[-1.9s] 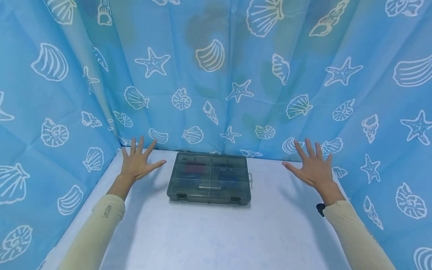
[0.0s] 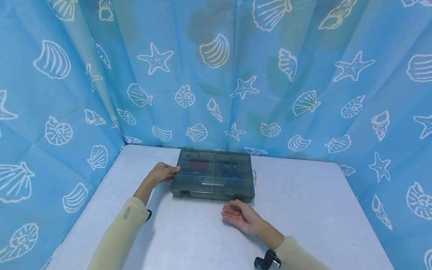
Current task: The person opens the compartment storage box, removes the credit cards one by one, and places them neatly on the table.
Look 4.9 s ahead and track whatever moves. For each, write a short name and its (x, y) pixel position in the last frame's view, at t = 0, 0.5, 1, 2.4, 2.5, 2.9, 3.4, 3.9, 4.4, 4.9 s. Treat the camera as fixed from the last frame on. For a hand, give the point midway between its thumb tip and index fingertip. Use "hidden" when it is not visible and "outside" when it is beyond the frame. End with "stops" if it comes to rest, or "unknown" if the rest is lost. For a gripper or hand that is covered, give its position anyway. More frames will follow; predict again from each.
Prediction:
translucent gray storage box lid: (213, 171) (213, 171) (213, 171) (214, 167) (215, 163) (218, 137) (220, 130) stops
left hand: (182, 167) (183, 166) (183, 166) (178, 159) (177, 153) (180, 132) (180, 136) (181, 163) (181, 168) (181, 168)
right hand: (229, 201) (187, 192) (184, 193) (257, 175) (260, 167) (266, 135) (267, 130) (242, 151) (239, 154) (236, 158)

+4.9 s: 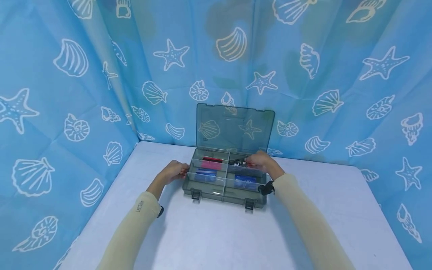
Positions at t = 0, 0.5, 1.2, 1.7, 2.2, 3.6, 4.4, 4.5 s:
black VIP card: (238, 163) (240, 158) (281, 161) (279, 170) (280, 172) hidden (282, 177) (282, 177)
right hand: (249, 158) (251, 154) (291, 158) (291, 167) (292, 168) (253, 168) (248, 170) (249, 169)

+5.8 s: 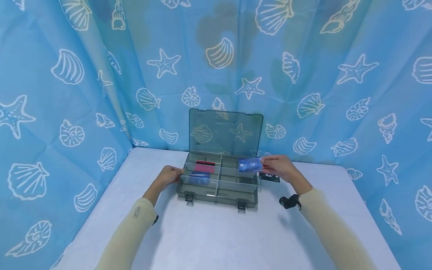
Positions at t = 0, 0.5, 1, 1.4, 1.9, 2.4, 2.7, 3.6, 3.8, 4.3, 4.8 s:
blue VIP card: (250, 164) (277, 180) (270, 185) (271, 187) stops
right hand: (263, 160) (288, 174) (280, 180) (283, 181) (284, 182) (285, 181) (286, 181) (211, 162) (206, 164) (202, 166) (204, 170)

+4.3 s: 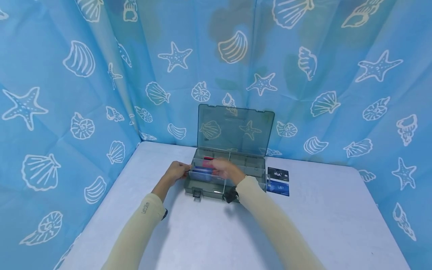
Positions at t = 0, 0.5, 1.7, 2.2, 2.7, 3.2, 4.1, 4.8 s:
blue card with magnetic stripe: (202, 174) (201, 169) (289, 171) (303, 176) (302, 178) stops
right hand: (210, 163) (212, 167) (302, 164) (314, 169) stops

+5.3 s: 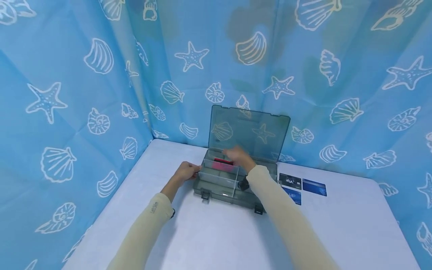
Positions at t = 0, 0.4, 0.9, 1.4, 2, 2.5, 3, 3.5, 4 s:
red card with magnetic stripe: (223, 165) (221, 164) (216, 163) (216, 160) (218, 155) (257, 158) (307, 186) (318, 201) (315, 201)
right hand: (229, 152) (227, 152) (231, 150) (227, 154) (229, 152) (269, 156) (318, 182) (332, 198) (332, 199)

